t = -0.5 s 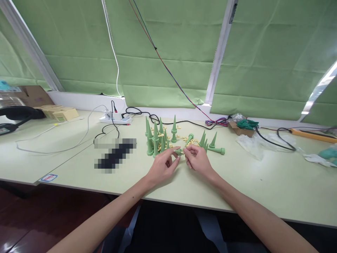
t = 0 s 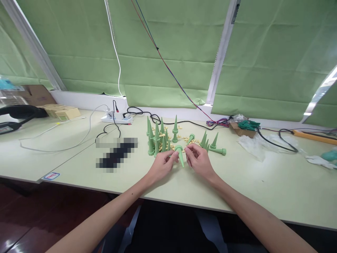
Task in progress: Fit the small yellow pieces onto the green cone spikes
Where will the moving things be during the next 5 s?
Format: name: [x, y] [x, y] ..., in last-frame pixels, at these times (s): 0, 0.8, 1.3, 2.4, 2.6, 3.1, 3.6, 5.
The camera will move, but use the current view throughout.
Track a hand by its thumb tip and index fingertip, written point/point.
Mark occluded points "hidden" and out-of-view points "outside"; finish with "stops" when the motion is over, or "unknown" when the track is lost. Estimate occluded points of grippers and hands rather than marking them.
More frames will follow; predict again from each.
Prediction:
left hand: [178, 151]/[175, 164] [179, 154]/[178, 152] [178, 152]/[176, 167] [177, 151]/[177, 166] [180, 153]/[176, 165] [181, 159]/[181, 152] [175, 149]/[178, 165] [177, 151]/[179, 167]

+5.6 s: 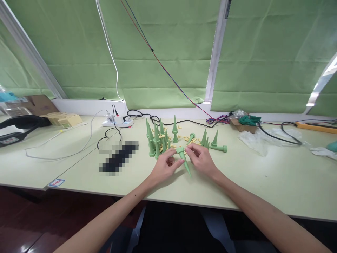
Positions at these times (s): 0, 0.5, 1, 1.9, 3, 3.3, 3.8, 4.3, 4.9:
green cone spike: [183, 157] [182, 149] [180, 155] [181, 151] [183, 159] [181, 154] [178, 153] [181, 155] [181, 151]
left hand: [184, 159]/[181, 160] [180, 154]/[179, 159] [176, 150]/[175, 171] [183, 158]/[183, 149] [184, 159]/[181, 159] [183, 157]/[180, 154] [174, 149]/[182, 169] [179, 153]/[182, 159] [182, 159]/[182, 150]

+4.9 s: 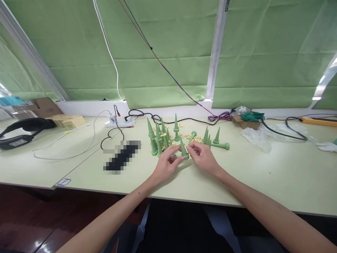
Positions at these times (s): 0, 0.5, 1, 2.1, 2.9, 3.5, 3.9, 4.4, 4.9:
green cone spike: [183, 149] [179, 150] [179, 152] [180, 156] [178, 157] [178, 155] [178, 158] stops
small yellow valve piece: [187, 149] [182, 153] [182, 158] stops
left hand: [184, 157]/[184, 148] [181, 151]/[179, 160] [180, 149]/[179, 162] [182, 151]/[181, 164] [181, 150]/[178, 159] [181, 153]/[178, 157] [178, 150]/[175, 150] [175, 149]/[174, 160] [175, 149]/[174, 157]
right hand: [187, 147]/[189, 154] [180, 154]/[186, 158] [180, 160]/[187, 162] [179, 163]/[186, 165] [179, 162]/[182, 163] [188, 144]/[185, 146] [190, 144]/[182, 146] [187, 144]/[183, 148] [186, 149]/[181, 151]

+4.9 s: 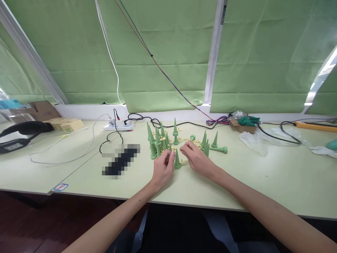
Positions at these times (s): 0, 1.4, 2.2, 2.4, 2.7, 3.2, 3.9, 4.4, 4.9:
small yellow valve piece: [183, 162] [183, 162] [184, 163] [183, 162] [182, 159] [179, 155] [180, 156] stops
small yellow screw plug: [181, 150] [183, 157] [188, 149] [188, 148] [187, 149] [186, 150] [184, 154] stops
left hand: [175, 153]/[173, 161] [177, 155]/[176, 162] [183, 159]/[178, 157] [184, 162]/[181, 164] [183, 160]/[180, 162] [180, 157]/[178, 157] [181, 158]/[180, 158] [182, 160]/[182, 159] [183, 160]/[184, 158]
right hand: [185, 153]/[180, 155] [185, 158]/[182, 159] [189, 151]/[187, 152] [190, 150]/[187, 151] [189, 150]/[186, 152] [188, 152]/[185, 153] [186, 154]/[184, 155] [185, 155]/[185, 159] [186, 154]/[190, 162]

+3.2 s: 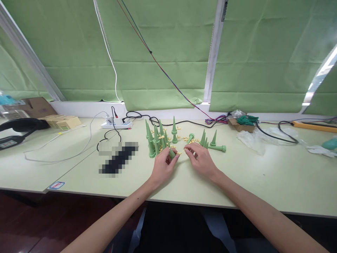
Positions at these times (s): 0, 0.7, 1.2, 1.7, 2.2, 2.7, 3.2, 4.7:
small yellow screw plug: [185, 148] [183, 153] stops
right hand: [187, 150]/[184, 152] [185, 153]/[182, 154] [183, 154]/[183, 158] [184, 153]/[189, 160] [185, 151]/[190, 161] [185, 153]/[188, 160] [185, 152]/[184, 156] [184, 152]/[186, 158]

